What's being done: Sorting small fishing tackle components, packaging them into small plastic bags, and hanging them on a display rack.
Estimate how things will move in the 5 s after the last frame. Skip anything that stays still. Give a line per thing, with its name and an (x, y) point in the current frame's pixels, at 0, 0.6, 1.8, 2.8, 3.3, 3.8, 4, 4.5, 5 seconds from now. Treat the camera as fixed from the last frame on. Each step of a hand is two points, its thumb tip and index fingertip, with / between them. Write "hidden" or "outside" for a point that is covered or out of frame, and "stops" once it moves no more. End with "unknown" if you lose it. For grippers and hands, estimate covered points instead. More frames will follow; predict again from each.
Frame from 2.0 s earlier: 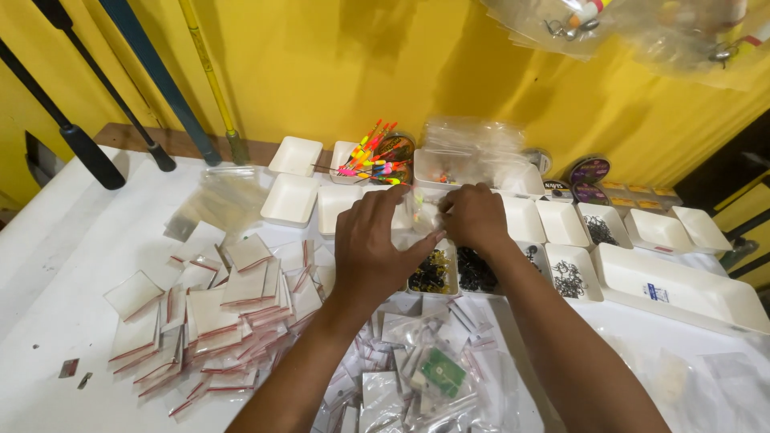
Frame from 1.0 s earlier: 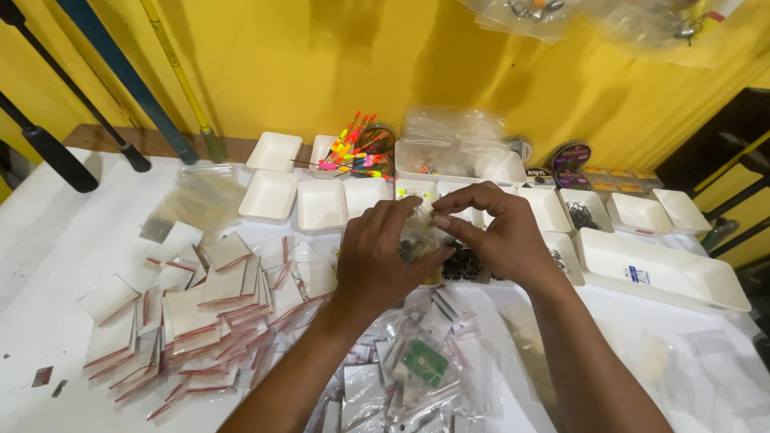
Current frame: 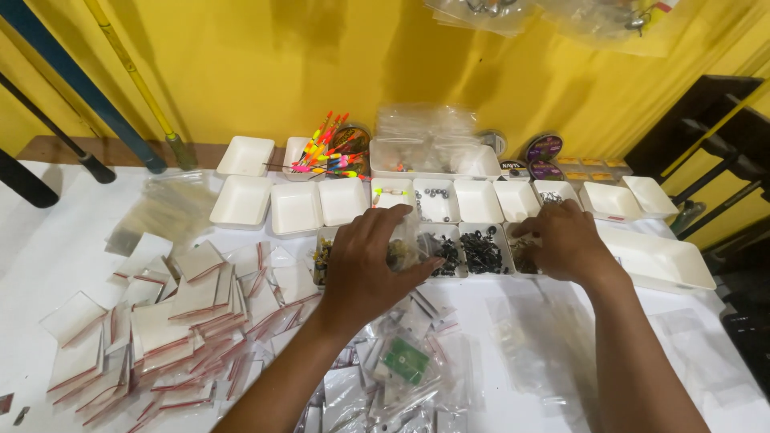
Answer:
small clear plastic bag: (407, 241) (412, 243) (439, 257) (437, 253) (436, 252) (440, 255) (440, 255) (437, 253) (431, 249)
left hand: (431, 263)/(410, 210) (432, 264)/(410, 212) (457, 286)/(440, 225) (449, 279)/(429, 222) (447, 277)/(428, 222) (451, 283)/(438, 224) (456, 279)/(436, 224) (450, 278)/(431, 222) (444, 271)/(422, 218)
right hand: (527, 249)/(520, 235) (523, 248)/(518, 238) (470, 250)/(472, 247) (528, 249)/(526, 239) (533, 243)/(532, 238) (510, 222)/(506, 218) (473, 241)/(471, 237) (512, 228)/(509, 219) (535, 258)/(532, 259)

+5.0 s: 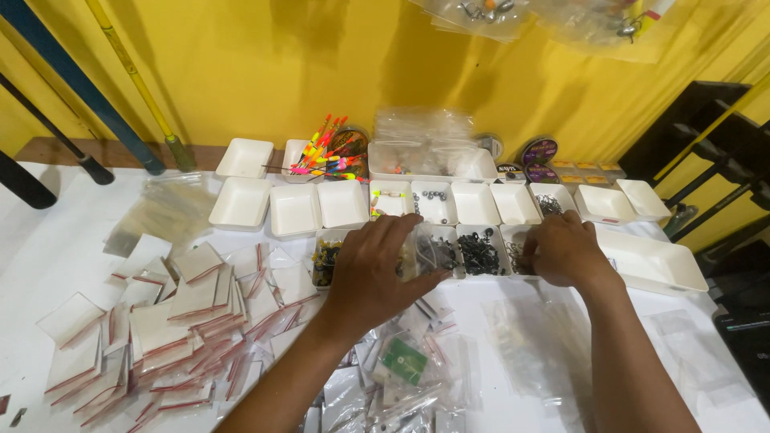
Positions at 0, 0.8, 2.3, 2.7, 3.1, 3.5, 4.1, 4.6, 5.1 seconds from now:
small clear plastic bag: (428, 250) (432, 251) (431, 254) (442, 259) (436, 254) (427, 247) (430, 230) (494, 156) (455, 149)
left hand: (441, 272)/(419, 219) (443, 278)/(424, 224) (449, 279)/(426, 229) (465, 290)/(441, 231) (458, 283)/(430, 223) (447, 263)/(423, 231) (420, 226)/(406, 204) (384, 203)/(379, 201) (386, 203)/(384, 206)
right hand: (530, 259)/(528, 261) (533, 259)/(531, 259) (533, 237)/(541, 245) (474, 257)/(474, 257) (464, 247)/(449, 248) (447, 260)/(454, 241) (437, 248)/(439, 242) (495, 164)/(502, 161) (460, 170)/(466, 165)

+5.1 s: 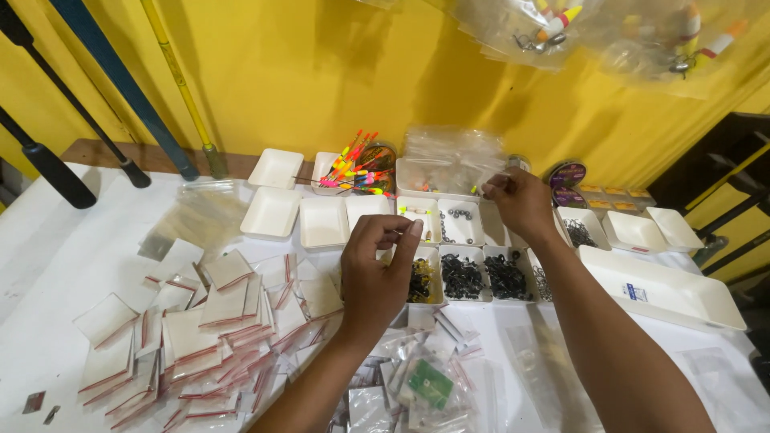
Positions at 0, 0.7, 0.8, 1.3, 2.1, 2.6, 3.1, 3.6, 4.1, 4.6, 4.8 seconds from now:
small clear plastic bag: hidden hidden hidden hidden (444, 289) (440, 267) (457, 279) (458, 272) (464, 273) (438, 263) (423, 252)
left hand: (416, 224)/(412, 227) (430, 234)/(423, 240) (437, 239)/(428, 244) (426, 373)/(433, 320) (431, 276)/(417, 266) (435, 248)/(404, 224) (477, 310)/(469, 229) (460, 290)/(455, 229) (469, 300)/(467, 236) (458, 282)/(444, 231) (440, 273)/(422, 222)
right hand: (483, 190)/(489, 185) (491, 201)/(502, 185) (497, 205)/(513, 181) (491, 245)/(502, 219) (511, 245)/(493, 238) (472, 272)/(475, 268) (452, 283)/(453, 278) (463, 291)/(480, 249) (457, 294)/(452, 289) (472, 284)/(466, 263) (507, 244)/(507, 231)

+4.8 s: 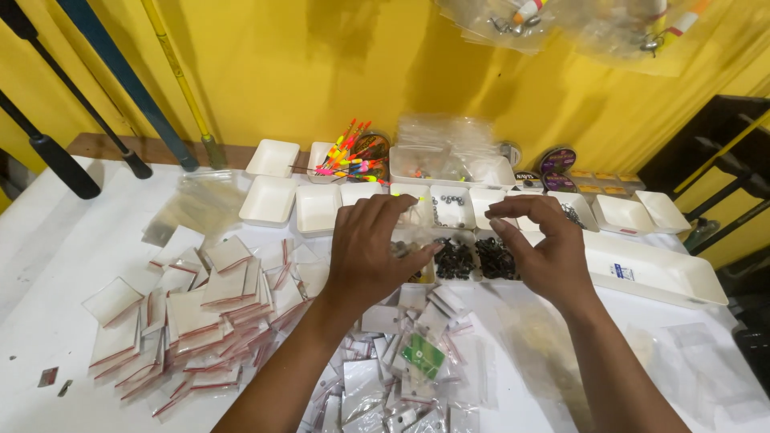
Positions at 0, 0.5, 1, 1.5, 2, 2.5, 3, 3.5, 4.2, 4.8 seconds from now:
small clear plastic bag: (415, 231) (416, 235) (417, 240) (416, 239) (415, 238) (420, 241) (393, 216) (388, 216) (414, 226) (457, 250)
left hand: (432, 250)/(414, 202) (433, 255)/(414, 209) (435, 258)/(416, 212) (434, 257)/(414, 212) (434, 256)/(415, 211) (441, 252)/(419, 209) (409, 231)/(378, 192) (410, 232)/(380, 193) (430, 246)/(404, 201) (475, 271)/(447, 221)
right hand: (496, 223)/(496, 210) (466, 213)/(464, 207) (452, 201)/(452, 200) (447, 197)/(453, 203) (458, 200)/(458, 196) (431, 231)/(427, 223) (433, 215)/(430, 208) (410, 214)/(405, 212) (450, 200)/(449, 187) (518, 226)/(519, 218)

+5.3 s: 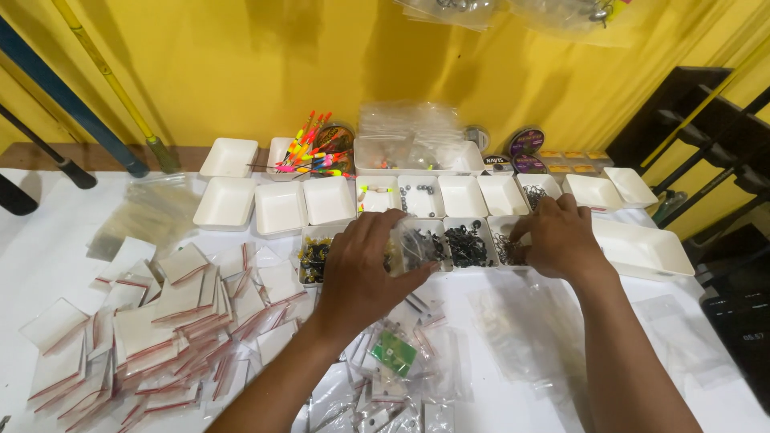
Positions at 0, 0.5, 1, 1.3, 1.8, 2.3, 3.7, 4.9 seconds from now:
small clear plastic bag: (416, 244) (415, 244) (415, 245) (415, 244) (416, 244) (414, 245) (432, 260) (425, 251)
left hand: (430, 264)/(402, 215) (432, 263)/(402, 217) (431, 263)/(401, 216) (431, 264)/(401, 216) (432, 263)/(402, 215) (431, 264)/(401, 217) (453, 286)/(431, 228) (438, 277)/(417, 223)
right hand: (523, 251)/(517, 241) (514, 252)/(516, 249) (522, 244)/(522, 237) (516, 254)/(519, 251) (528, 236)/(527, 233) (531, 240)/(528, 234) (458, 245)/(451, 240) (525, 241)/(523, 233)

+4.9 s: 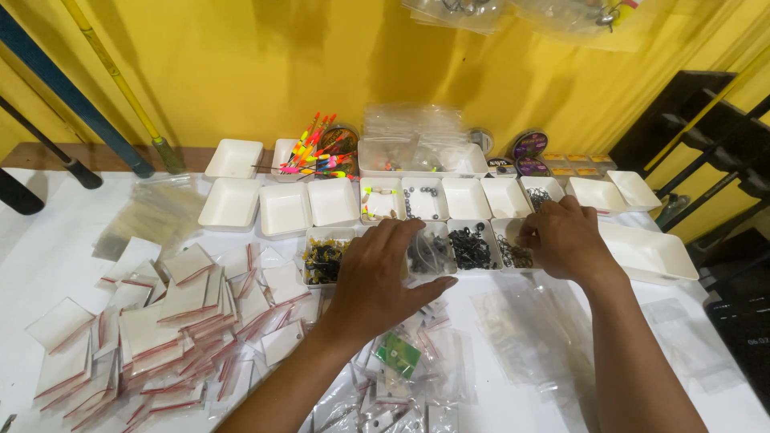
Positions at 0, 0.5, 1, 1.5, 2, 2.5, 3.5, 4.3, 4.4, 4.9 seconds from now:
small clear plastic bag: (430, 253) (429, 253) (431, 254) (436, 259) (433, 257) (424, 254) (440, 150) (401, 149) (400, 156) (393, 155)
left hand: (443, 279)/(422, 225) (443, 281)/(422, 225) (443, 280)/(422, 225) (454, 287)/(433, 228) (459, 287)/(424, 225) (424, 237)/(417, 231) (344, 196)/(346, 201) stops
right hand: (529, 243)/(526, 235) (516, 257)/(517, 253) (529, 231)/(526, 229) (473, 238)/(472, 235) (449, 246)/(432, 248) (441, 258)/(452, 222) (455, 166)/(461, 161) (409, 172)/(418, 153) (409, 168)/(411, 156) (399, 167)/(398, 164)

